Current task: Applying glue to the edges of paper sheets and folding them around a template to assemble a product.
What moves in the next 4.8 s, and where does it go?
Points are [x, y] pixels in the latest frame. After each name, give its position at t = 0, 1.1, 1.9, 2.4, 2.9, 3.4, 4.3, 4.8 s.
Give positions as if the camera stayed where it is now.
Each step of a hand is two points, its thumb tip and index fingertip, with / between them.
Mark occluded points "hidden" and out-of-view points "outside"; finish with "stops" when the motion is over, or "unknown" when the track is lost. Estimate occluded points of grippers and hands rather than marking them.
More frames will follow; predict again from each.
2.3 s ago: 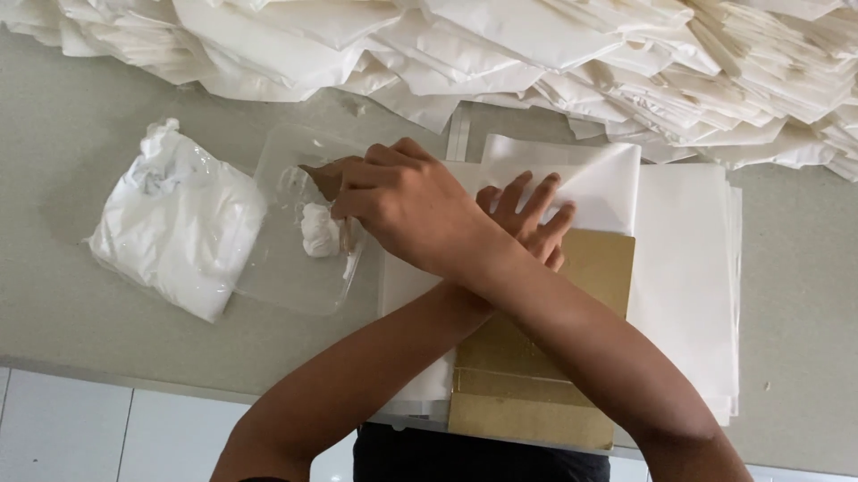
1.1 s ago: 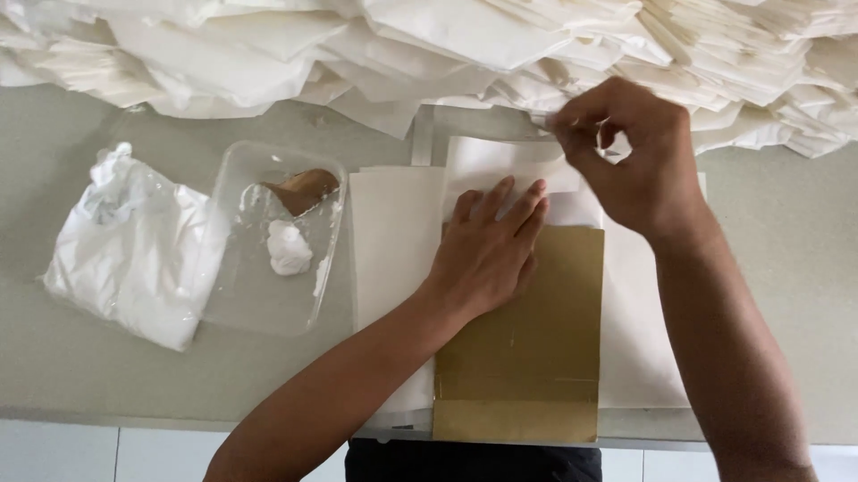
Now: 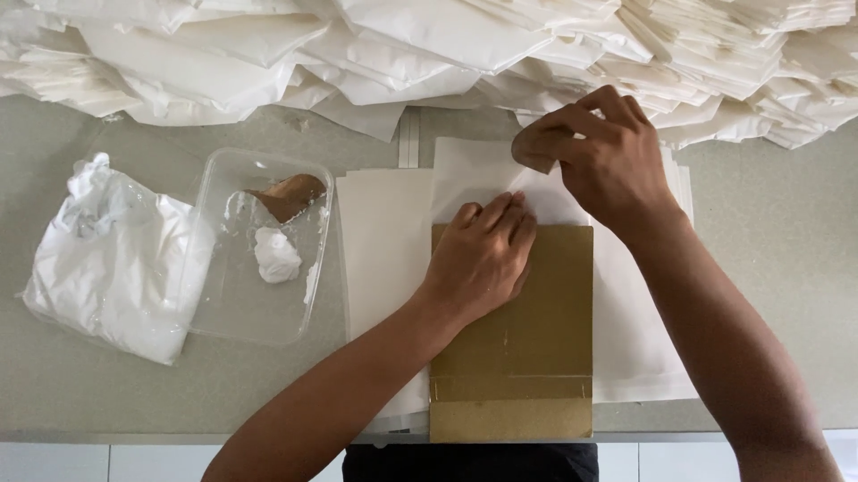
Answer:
small brown cardboard glue spreader: [534, 151] [585, 146] [589, 141] [592, 130] [594, 130] [596, 127] [525, 174] [310, 264]
folded white paper sheet: [509, 181] [533, 183] [539, 184] [530, 184] [530, 184] [532, 193] [513, 198] [526, 183]
left hand: [522, 240]/[526, 214] [514, 213]/[509, 167] [517, 217]/[509, 190] [522, 223]/[505, 188] [533, 225]/[508, 219] [513, 221]/[506, 201] [514, 218]/[494, 220] [515, 214]/[503, 215]
right hand: [564, 124]/[527, 140] [587, 153]/[592, 136] [595, 154]/[614, 126] [599, 151]/[610, 139] [596, 153]/[612, 142] [597, 151]/[609, 136] [550, 179]/[540, 171] [319, 229]/[318, 245]

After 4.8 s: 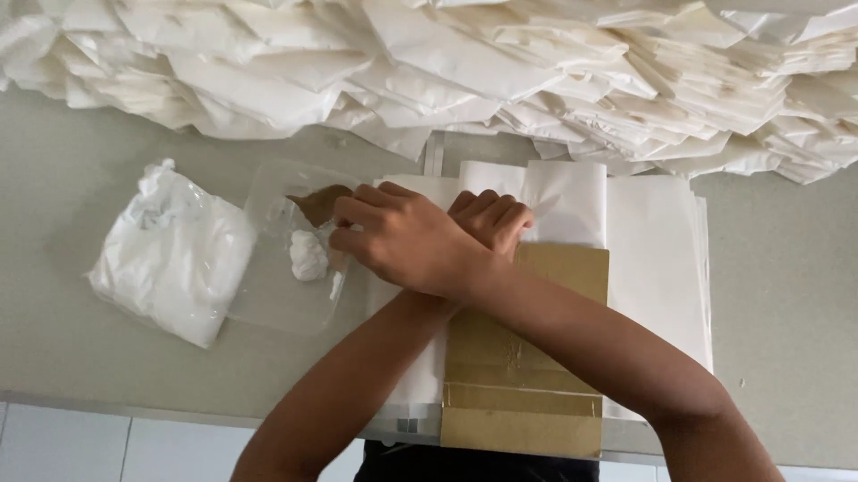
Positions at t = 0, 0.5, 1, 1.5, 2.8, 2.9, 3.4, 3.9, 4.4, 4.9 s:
golden-brown cardboard template: [526, 348] [526, 348] [526, 348] [526, 348] [530, 344] [531, 345] [530, 343] [534, 340] [533, 321] [546, 298]
folded white paper sheet: [539, 201] [500, 181] [537, 205] [535, 200] [539, 211] [539, 211] [534, 211] [526, 209] [512, 187] [518, 187]
left hand: [528, 229]/[516, 230] [519, 219]/[518, 221] [533, 230]/[527, 212] [537, 237]/[528, 235] [571, 302]/[547, 287] [570, 304]/[550, 286] [569, 298]/[548, 287] [576, 372]/[595, 305] [575, 345]/[577, 290] [505, 232]/[492, 213]
right hand: [350, 226]/[348, 241] [509, 189]/[492, 187] [549, 132]/[537, 145] [532, 169]/[529, 147] [537, 190]/[549, 192] [535, 187]/[548, 196] [538, 166]/[559, 203] [541, 179]/[543, 209] [516, 198]/[533, 199] [520, 204]/[532, 176]

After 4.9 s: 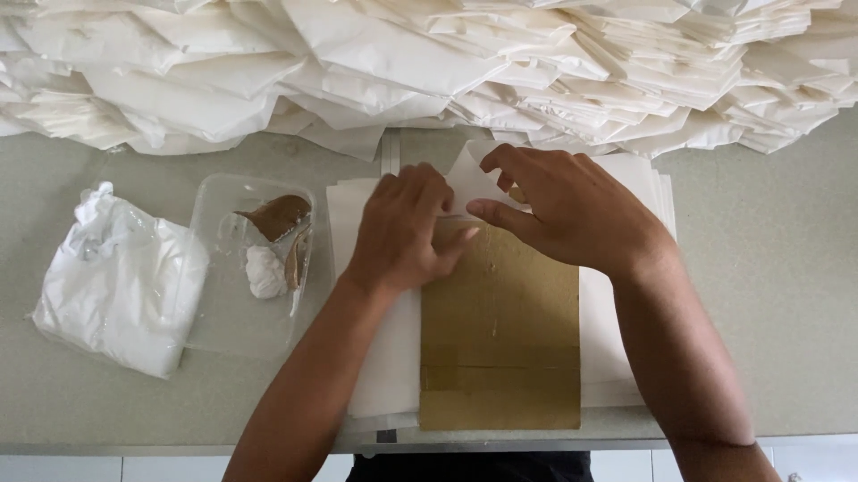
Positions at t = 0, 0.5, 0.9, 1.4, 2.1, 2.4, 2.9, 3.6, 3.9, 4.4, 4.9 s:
folded white paper sheet: [475, 185] [486, 188] [483, 174] [487, 173] [490, 175] [495, 172] [497, 169] [492, 178] stops
left hand: [467, 231]/[452, 212] [458, 212]/[445, 216] [451, 193]/[431, 208] [450, 201]/[443, 200] [465, 208]/[465, 196] [451, 202]/[443, 188] [450, 200]/[434, 173] [465, 211]/[452, 196] [466, 211]/[465, 201] [471, 217]/[449, 185] [490, 232]/[478, 208]
right hand: [474, 205]/[488, 172] [483, 214]/[490, 169] [546, 177]/[566, 149] [545, 209]/[566, 183] [546, 205]/[565, 180] [544, 202]/[572, 182] [551, 197]/[574, 188] [548, 207]/[556, 195] [549, 208]/[560, 200] [551, 206]/[562, 202] [545, 214]/[558, 203]

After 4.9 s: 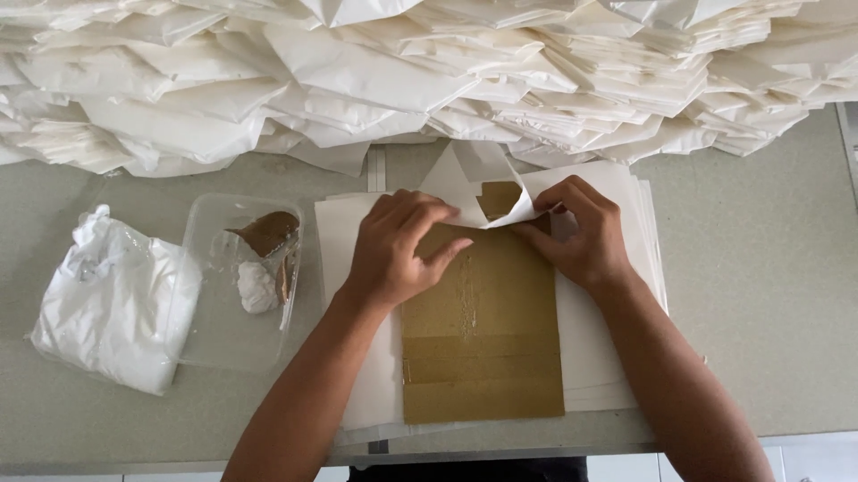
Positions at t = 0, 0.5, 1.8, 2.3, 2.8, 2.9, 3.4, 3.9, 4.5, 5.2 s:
folded white paper sheet: [473, 191] [471, 211] [476, 206] [478, 206] [493, 220] [486, 221] [487, 223] [482, 221] stops
left hand: [469, 241]/[457, 219] [470, 251]/[440, 246] [514, 274]/[496, 266] [513, 283]/[496, 276] [479, 251]/[477, 265] [453, 231]/[470, 230] [470, 268]/[478, 229] [471, 288]/[473, 215] [468, 289]/[466, 185] [469, 295]/[483, 183]
right hand: [525, 222]/[536, 211] [521, 237]/[525, 228] [544, 211]/[529, 209] [541, 209]/[529, 210] [535, 210]/[528, 211] [533, 210]/[527, 210] [514, 229]/[524, 210] [507, 228]/[514, 207] [510, 223]/[517, 206] [539, 221]/[539, 197]

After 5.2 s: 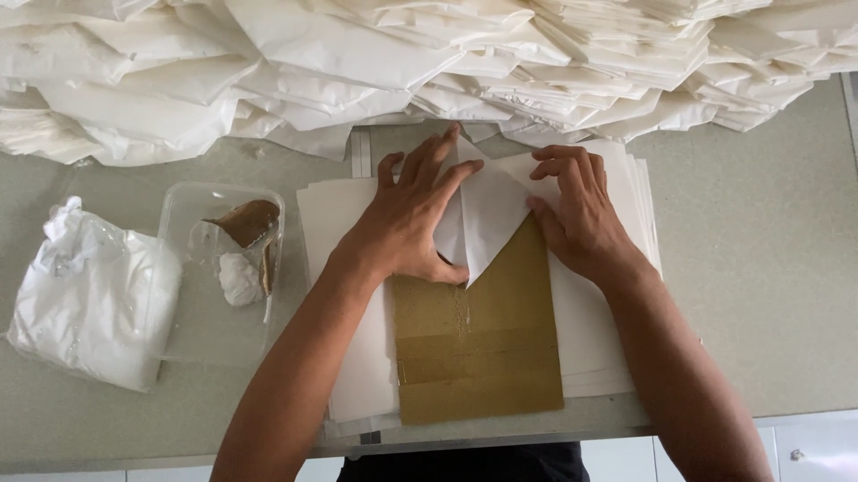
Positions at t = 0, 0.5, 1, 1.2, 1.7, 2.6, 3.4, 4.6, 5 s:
left hand: [462, 283]/[475, 165] [458, 255]/[479, 172] [477, 266]/[474, 166] [478, 264]/[465, 169] [477, 265]/[455, 156] [477, 265]/[452, 156] [484, 227]/[446, 148] [491, 363]/[474, 292] [469, 252]/[472, 207]
right hand: [534, 204]/[534, 179] [495, 253]/[510, 200] [527, 216]/[520, 193] [524, 208]/[533, 188] [511, 197]/[509, 182] [477, 168]/[462, 138] [474, 165]/[461, 143] [479, 169]/[455, 138] [480, 163]/[462, 139]

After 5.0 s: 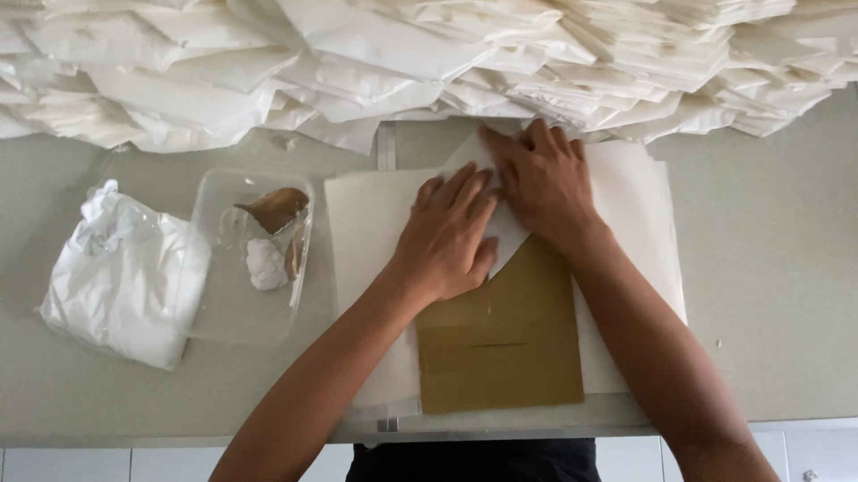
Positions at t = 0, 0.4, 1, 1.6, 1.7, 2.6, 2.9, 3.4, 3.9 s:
small brown cardboard glue spreader: [295, 252] [295, 252] [251, 240] [232, 233] [254, 230] [536, 190] [532, 194] [516, 228] [504, 260]
folded white paper sheet: [499, 208] [501, 217] [515, 197] [518, 199] [520, 197] [497, 201] stops
left hand: [492, 244]/[496, 201] [500, 241]/[500, 192] [504, 235]/[507, 187] [507, 234]/[508, 188] [513, 231]/[510, 189] [469, 212]/[482, 205] [465, 211]/[485, 203] stops
right hand: [504, 159]/[487, 136] [448, 156]/[447, 127] [260, 218]/[255, 215] [254, 215]/[246, 215] [271, 215]/[265, 211] [519, 206]/[523, 194] [513, 217]/[512, 205] [509, 224]/[506, 227] [524, 246]/[500, 247]

